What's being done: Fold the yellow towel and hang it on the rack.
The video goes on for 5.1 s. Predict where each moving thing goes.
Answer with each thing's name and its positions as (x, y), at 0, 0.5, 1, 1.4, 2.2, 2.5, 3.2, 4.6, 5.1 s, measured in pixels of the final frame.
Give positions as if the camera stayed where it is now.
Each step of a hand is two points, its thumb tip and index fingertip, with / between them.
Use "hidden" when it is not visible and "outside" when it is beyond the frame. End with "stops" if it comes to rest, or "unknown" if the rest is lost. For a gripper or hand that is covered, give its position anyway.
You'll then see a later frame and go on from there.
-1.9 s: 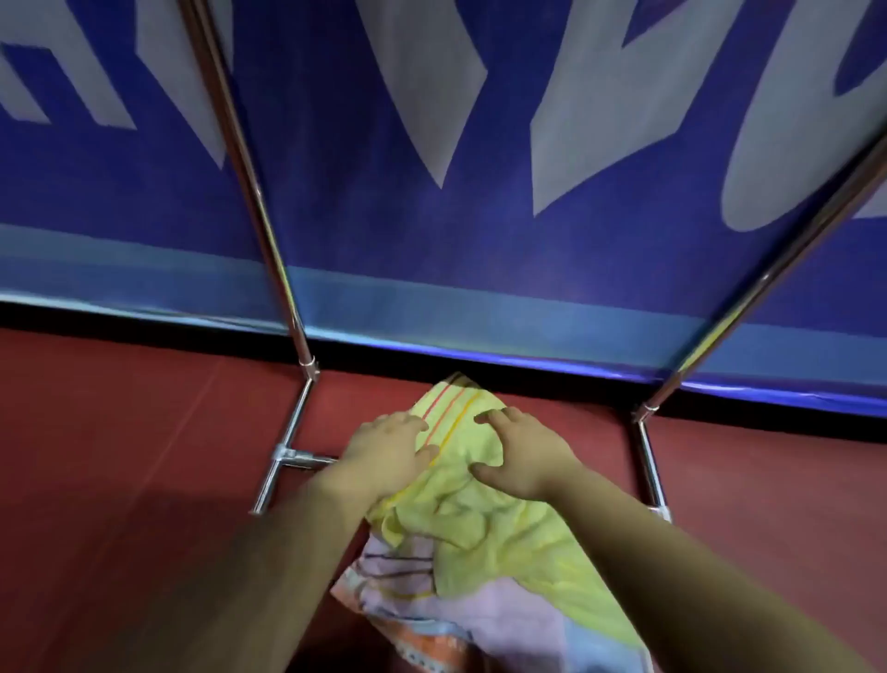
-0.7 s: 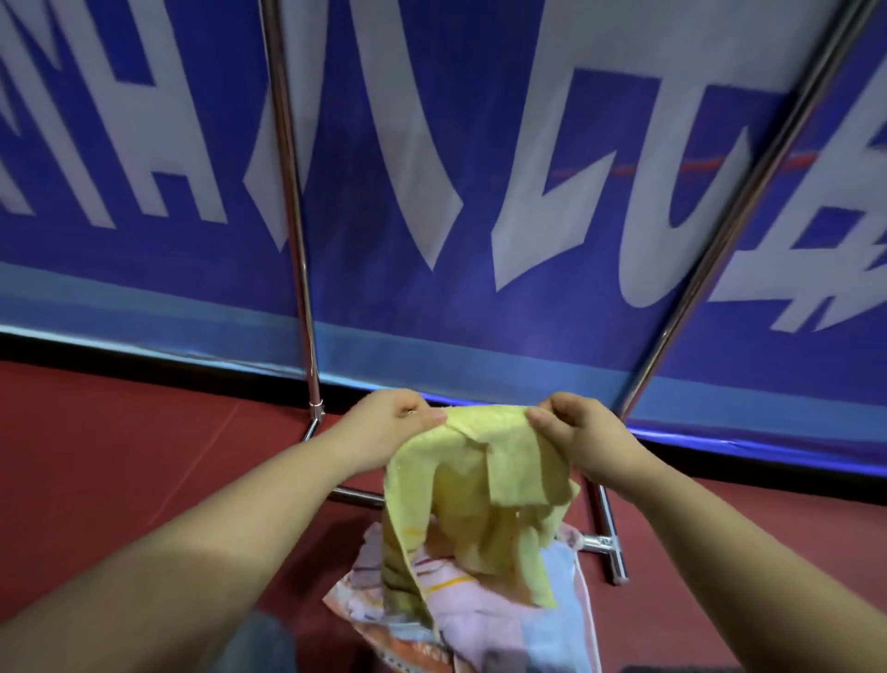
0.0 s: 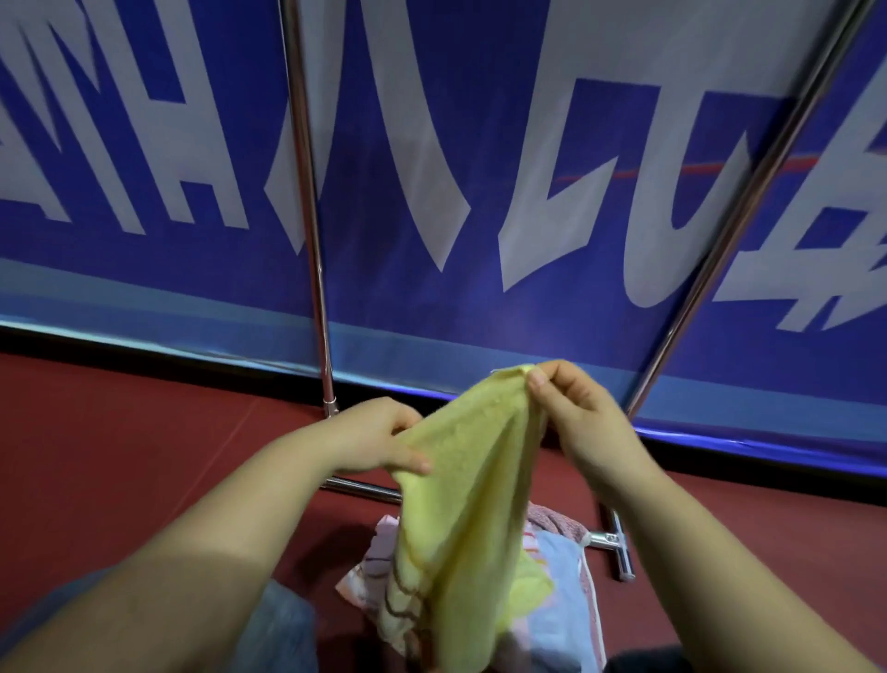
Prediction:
yellow striped towel: (468, 520) (458, 515) (471, 499) (461, 523) (491, 468) (477, 517) (499, 506) (490, 479) (479, 204)
left hand: (437, 473)/(424, 458) (476, 418)/(477, 422) (421, 400)/(420, 401) (467, 405)/(468, 400) (400, 394)/(397, 403) (470, 410)/(473, 416) (461, 400)/(464, 393) (465, 257)/(489, 278) outside
right hand: (524, 372)/(528, 395) (480, 424)/(467, 404) (505, 420)/(516, 423) (462, 411)/(470, 420) (626, 354)/(622, 367) (480, 430)/(493, 428) (539, 381)/(553, 395) (477, 392)/(486, 367) outside/(543, 40)

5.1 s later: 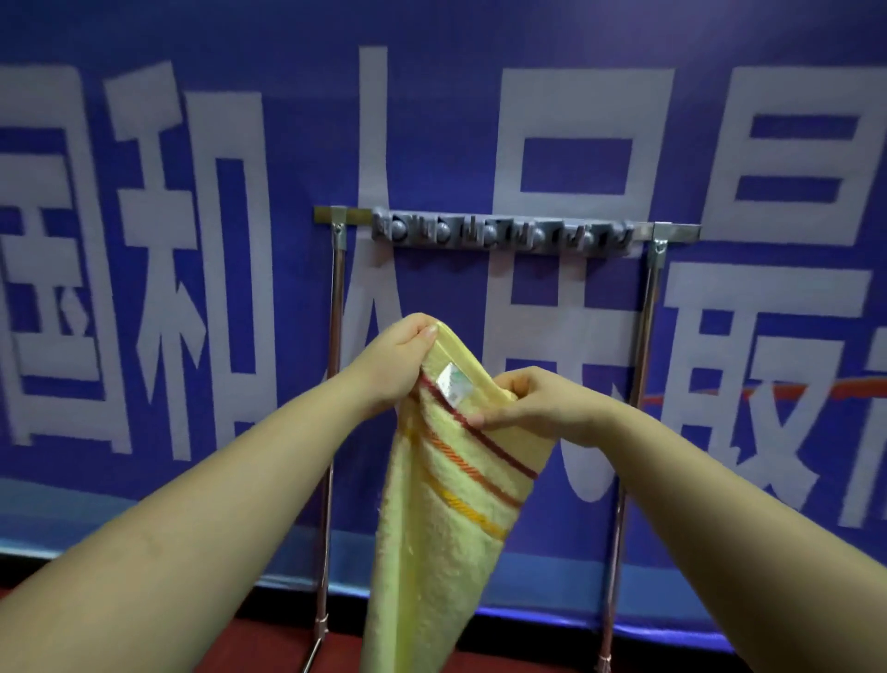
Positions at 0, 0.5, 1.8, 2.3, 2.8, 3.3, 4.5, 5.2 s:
yellow striped towel: (443, 513) (421, 500) outside outside outside (460, 549) outside outside
left hand: (433, 320)/(451, 333) (361, 277)/(375, 291) (411, 572)/(422, 579) (445, 580)/(450, 570) (439, 557)/(450, 552) (439, 365)/(443, 377) (444, 604)/(455, 616) (471, 617)/(457, 640)
right hand: (462, 421)/(467, 419) (512, 334)/(510, 340) (488, 563)/(493, 571) (448, 590)/(443, 574) (451, 587)/(479, 540) (468, 390)/(464, 393) (530, 564)/(528, 572) (465, 603)/(487, 636)

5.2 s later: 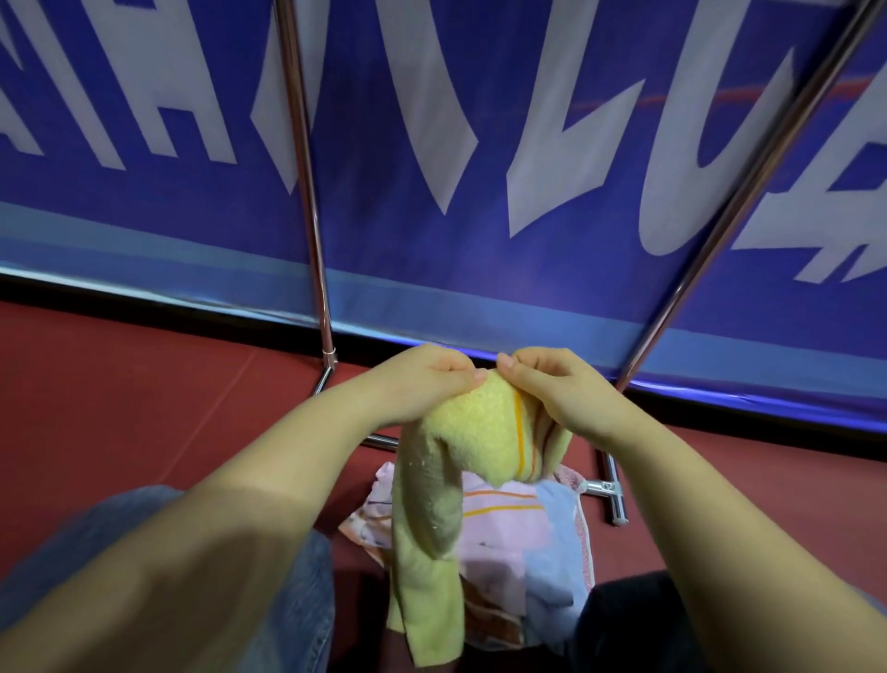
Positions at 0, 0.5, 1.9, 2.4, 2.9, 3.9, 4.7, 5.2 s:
yellow striped towel: (443, 465) (434, 416) (451, 377) (457, 232) (458, 55) outside outside outside
left hand: (497, 373)/(474, 396) (424, 367)/(428, 388) (480, 254)/(465, 293) outside/(505, 34) outside outside outside outside
right hand: (488, 356)/(514, 394) (570, 357)/(583, 391) (493, 270)/(465, 313) outside outside outside outside outside

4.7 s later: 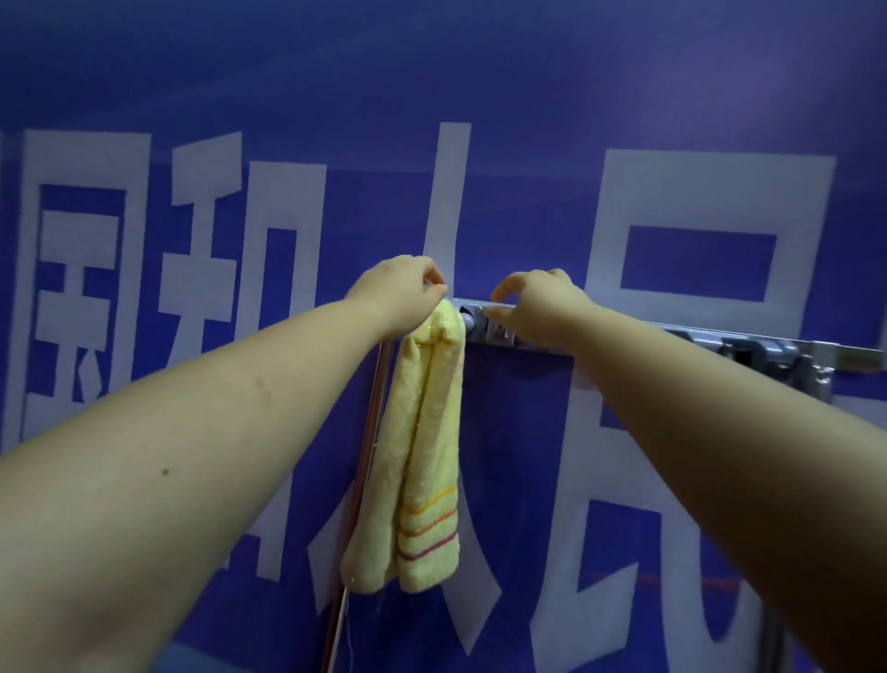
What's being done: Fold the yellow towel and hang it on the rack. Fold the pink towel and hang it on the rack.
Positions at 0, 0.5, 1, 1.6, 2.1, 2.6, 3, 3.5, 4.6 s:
yellow striped towel: (416, 451) outside stops
left hand: (444, 280)/(440, 279) (522, 590)/(506, 521) outside outside outside outside outside outside outside
right hand: (484, 300)/(494, 297) (539, 604)/(546, 534) outside outside outside outside outside outside outside

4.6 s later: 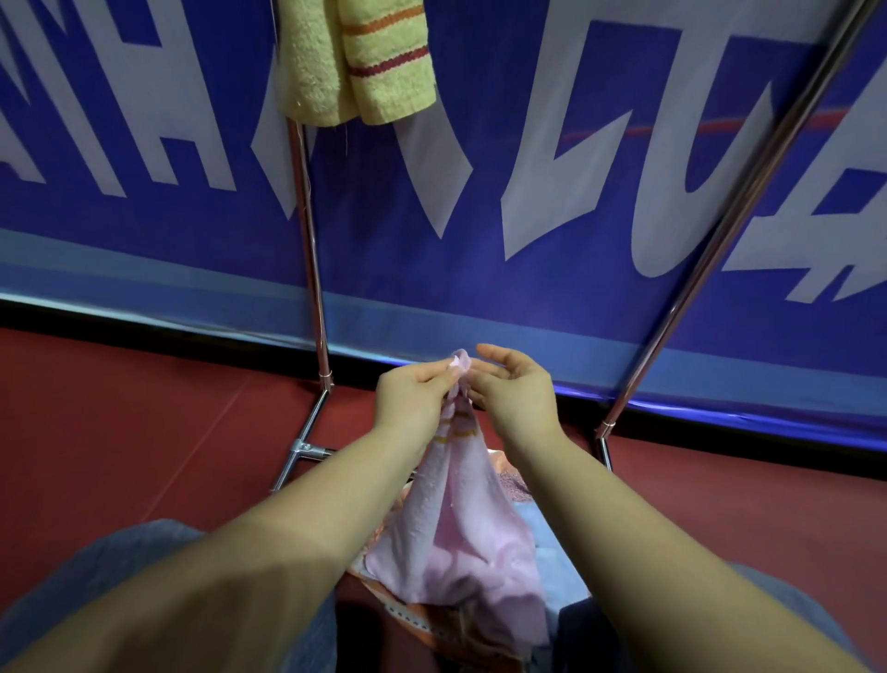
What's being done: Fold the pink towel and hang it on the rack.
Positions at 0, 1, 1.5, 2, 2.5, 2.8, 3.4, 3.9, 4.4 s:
pink striped towel: (460, 527) (455, 513) (454, 495) (486, 456) hidden hidden (457, 501) (448, 480) (431, 510)
left hand: (464, 359)/(471, 361) (459, 347)/(480, 346) (411, 310)/(431, 306) (373, 176)/(394, 180) unknown
right hand: (467, 367)/(475, 349) (470, 387)/(460, 365) (490, 410)/(523, 409) (591, 199)/(572, 234) unknown

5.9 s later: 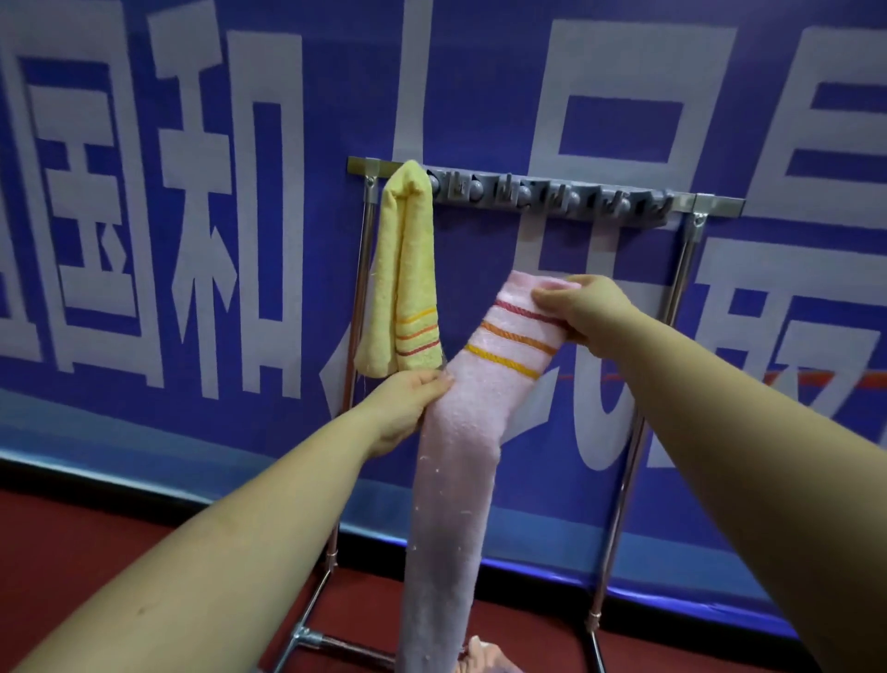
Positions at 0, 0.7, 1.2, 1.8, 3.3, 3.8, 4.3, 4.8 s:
pink striped towel: (460, 458) (428, 522) (433, 506) (419, 537) (461, 440) (466, 333) (490, 275) (451, 265)
left hand: (455, 374)/(472, 381) (467, 427)/(468, 440) (434, 472)/(429, 490) (446, 440)/(444, 459) (478, 315)/(489, 339) (488, 234)/(504, 246) (485, 175)/(489, 182) (457, 158)/(449, 169)
right hand: (530, 295)/(533, 293) (465, 394)/(460, 441) (521, 410)/(527, 449) (438, 416)/(424, 451) (489, 304)/(484, 338) (494, 218)/(488, 246) (498, 144)/(495, 176) (471, 129)/(478, 150)

